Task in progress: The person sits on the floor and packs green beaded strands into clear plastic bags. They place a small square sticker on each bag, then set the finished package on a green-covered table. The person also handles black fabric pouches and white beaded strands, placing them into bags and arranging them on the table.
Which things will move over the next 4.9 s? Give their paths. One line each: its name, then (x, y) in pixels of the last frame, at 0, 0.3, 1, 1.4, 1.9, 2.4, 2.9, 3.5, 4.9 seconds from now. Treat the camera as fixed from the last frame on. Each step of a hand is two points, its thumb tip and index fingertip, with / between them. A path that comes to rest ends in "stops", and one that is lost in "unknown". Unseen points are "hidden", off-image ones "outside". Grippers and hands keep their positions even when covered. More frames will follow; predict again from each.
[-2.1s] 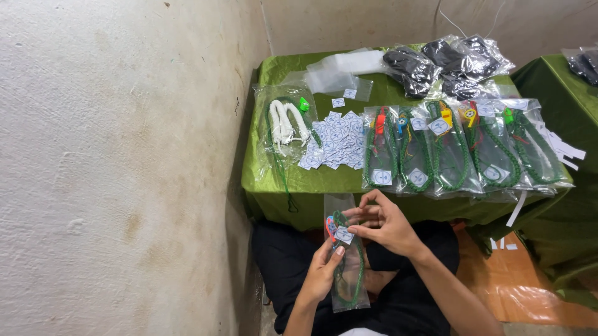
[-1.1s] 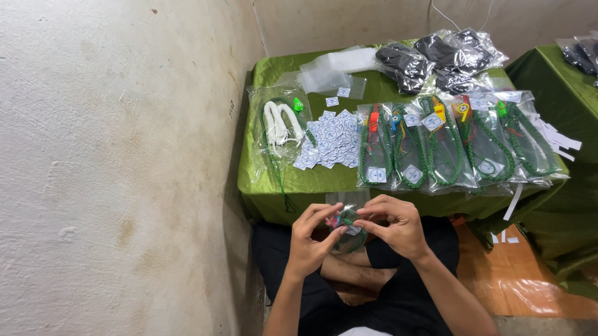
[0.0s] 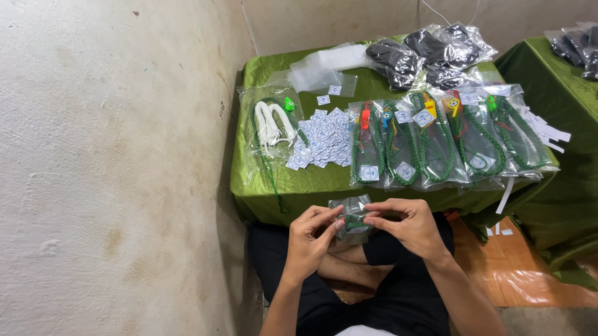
clear bag with green cord and red whistle: (351, 219) (354, 220) (355, 220) (367, 233) (371, 240) (361, 246) (357, 242) (389, 182) (401, 136)
left hand: (345, 224)/(343, 206) (347, 222)/(348, 207) (344, 200)/(347, 185) (345, 193)/(350, 186) (359, 206)/(356, 195) (358, 198)/(353, 201) (354, 193)/(351, 194) (387, 212)/(387, 198) (332, 255)/(338, 255)
right hand: (366, 223)/(365, 208) (371, 222)/(368, 214) (367, 200)/(368, 198) (373, 194)/(374, 190) (376, 190)/(378, 185) (375, 189)/(374, 185) (362, 207)/(363, 192) (392, 142)/(395, 139) (408, 81)/(423, 76)

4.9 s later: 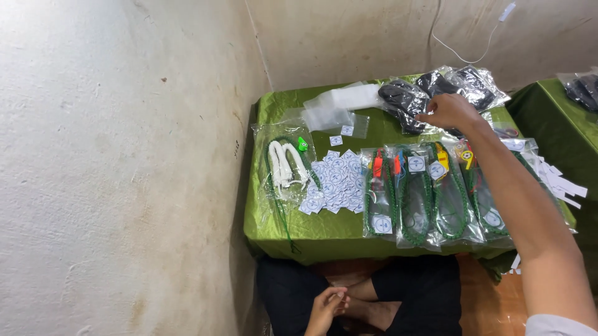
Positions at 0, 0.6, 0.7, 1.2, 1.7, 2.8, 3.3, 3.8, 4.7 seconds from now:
black fabric pouch in clear bag: (405, 105) (405, 106) (406, 105) (377, 125) (352, 260) (379, 293) (362, 278) (359, 276) (349, 198)
left hand: (341, 292)/(347, 291) (320, 287)/(331, 281) (319, 287)/(330, 281) (336, 292)/(347, 288) (324, 249)/(346, 239) (403, 294)/(364, 233) (360, 258)/(366, 232) (357, 255)/(358, 236) (340, 187)/(348, 173)
right hand: (418, 119)/(432, 114) (411, 116)/(426, 100) (414, 112)/(423, 95) (393, 135)/(384, 121) (359, 241)/(356, 248) (372, 248)/(363, 232) (389, 227)/(385, 213) (382, 230)/(380, 204) (403, 118)/(418, 125)

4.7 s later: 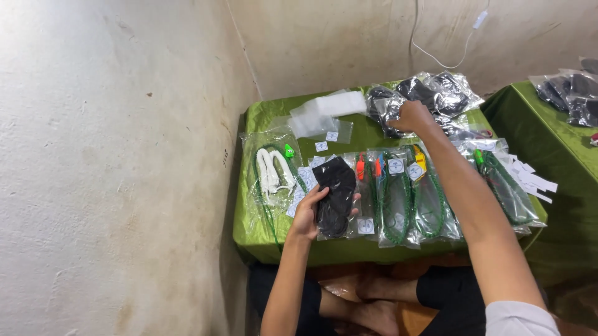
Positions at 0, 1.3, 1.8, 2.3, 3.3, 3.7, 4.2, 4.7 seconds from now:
black fabric pouch in clear bag: (335, 196) (338, 176) (327, 166) (331, 177) (347, 181) (347, 183) (346, 183) (344, 193)
black fabric pouch in clear bag: (387, 110) (375, 127) (356, 177) (361, 191) (362, 205) stops
left hand: (327, 187)/(335, 174) (325, 169)/(337, 159) (345, 193)/(337, 173) (350, 207)/(341, 182) (331, 207)/(351, 179) (335, 217)/(352, 178) (356, 222)/(358, 189) (349, 210)/(356, 199)
right hand: (391, 120)/(405, 126) (400, 145)/(392, 128) (361, 207)/(365, 187) (383, 190)/(385, 176) (380, 183)/(380, 167) (371, 178)/(377, 168) (367, 184)/(371, 152) (363, 159)/(358, 154)

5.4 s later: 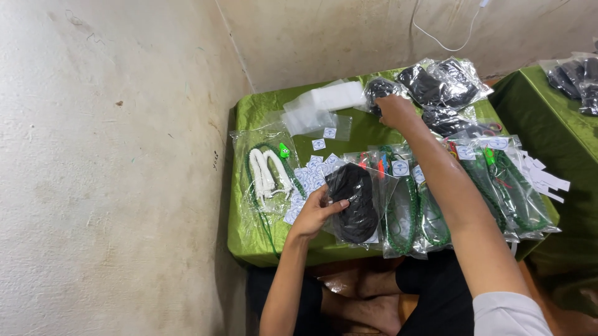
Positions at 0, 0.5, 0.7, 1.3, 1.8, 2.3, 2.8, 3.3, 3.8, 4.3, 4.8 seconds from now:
black fabric pouch in clear bag: (340, 187) (338, 188) (340, 192) (339, 194) (336, 196) (347, 231) (335, 190) (338, 193) (350, 223) (353, 211) (352, 209)
black fabric pouch in clear bag: (354, 203) (353, 202) (359, 207) (356, 208) (352, 205) (356, 190) (348, 197) (354, 195) (347, 199) (337, 195) (334, 193)
left hand: (349, 204)/(348, 186) (348, 206)/(345, 185) (352, 216)/(350, 193) (350, 211)/(349, 195) (345, 207)/(343, 190) (331, 197)/(340, 185) (344, 207)/(340, 193) (344, 208)/(343, 194) (349, 207)/(347, 193) (339, 203)/(336, 190) (337, 200)/(334, 188)
right hand: (382, 120)/(379, 103) (373, 184)/(372, 163) (377, 188)/(374, 176) (369, 184)/(362, 173) (375, 204)/(372, 170) (378, 186)/(377, 172) (363, 201)/(363, 169) (372, 191)/(368, 168) (366, 193)/(359, 171) (409, 116)/(412, 107) (388, 119)/(389, 104)

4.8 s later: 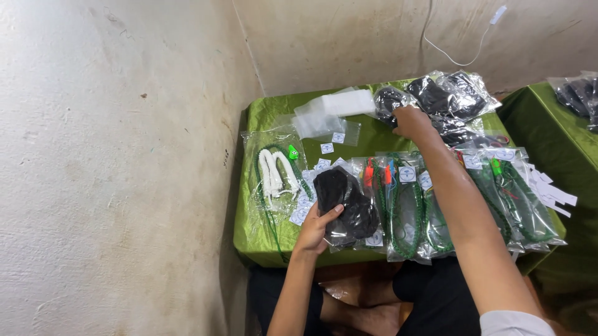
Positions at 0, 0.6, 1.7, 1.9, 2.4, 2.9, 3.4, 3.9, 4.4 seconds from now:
black fabric pouch in clear bag: (391, 105) (350, 117) (341, 214) (340, 216) (334, 203) (352, 211) hidden hidden hidden
black fabric pouch in clear bag: hidden (389, 107) (389, 107) (387, 105) (347, 115) (333, 190) (394, 106) (399, 110) (395, 110)
left hand: (343, 208)/(340, 196) (327, 194)/(333, 198) (336, 220)/(330, 207) (335, 222)/(330, 208) (302, 193)/(327, 186) (329, 203)/(327, 194) (333, 164)/(330, 150) (329, 214)/(334, 206) (329, 222)/(335, 214)
right hand: (394, 132)/(396, 117) (387, 144)/(376, 133) (383, 129)/(389, 114) (392, 123)/(397, 118) (381, 135)/(370, 127) (366, 182)/(366, 155) (399, 107)/(407, 92) (418, 99)/(428, 109) (431, 104)/(478, 76)

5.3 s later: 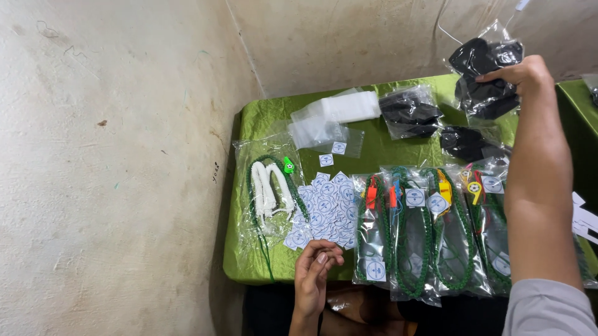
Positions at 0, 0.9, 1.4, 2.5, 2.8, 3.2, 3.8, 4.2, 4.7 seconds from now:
bunch of bagged black pouches: (486, 75) (483, 139) (491, 68) (323, 329) (328, 327) (335, 316) outside (352, 333) (349, 305)
small pile of bagged black pouches: (465, 143) (465, 143) (484, 85) hidden hidden hidden hidden hidden hidden
left hand: (326, 256)/(333, 244) (330, 265)/(338, 254) (339, 263)/(347, 252) (331, 240)/(319, 224) (321, 240)/(315, 229) (328, 241)/(314, 225) (325, 241)/(327, 239) (319, 239)/(325, 233) (322, 245)/(328, 234)
right hand: (480, 80)/(500, 78) (488, 146)/(478, 135) (481, 80)/(507, 28) (363, 221)/(368, 200) (362, 237)/(373, 199) (372, 225)/(381, 208) (369, 244)/(375, 214) (379, 229)/(386, 206) (375, 237)/(375, 206)

